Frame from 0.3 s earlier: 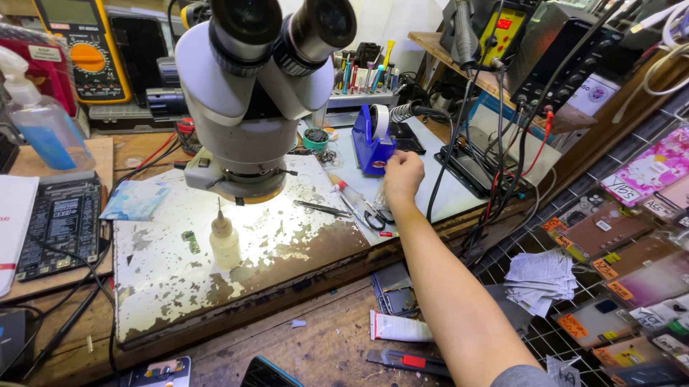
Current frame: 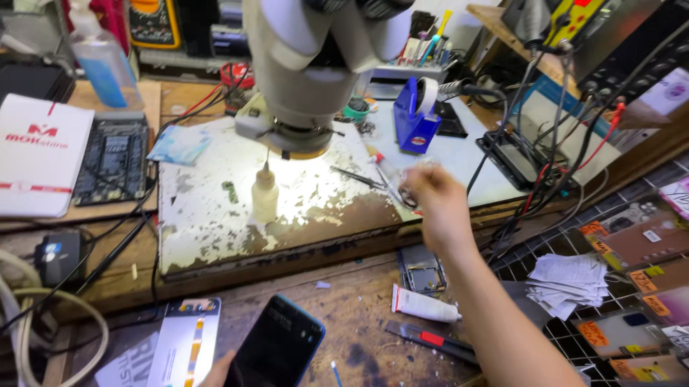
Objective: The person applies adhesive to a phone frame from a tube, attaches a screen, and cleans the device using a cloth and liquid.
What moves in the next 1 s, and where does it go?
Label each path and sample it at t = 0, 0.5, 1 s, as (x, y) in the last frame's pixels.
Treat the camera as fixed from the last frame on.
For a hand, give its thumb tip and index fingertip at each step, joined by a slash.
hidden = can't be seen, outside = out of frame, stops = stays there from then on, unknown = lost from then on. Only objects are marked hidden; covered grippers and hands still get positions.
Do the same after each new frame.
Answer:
black smartphone with blue frame: (273, 348) (271, 355) (276, 362)
small piece of clear tape: (405, 175) (328, 350) (327, 354)
left hand: (276, 385)/(256, 362) outside/(243, 386) outside
right hand: (413, 178)/(408, 178) (337, 360)/(343, 363) (330, 361)/(338, 364)

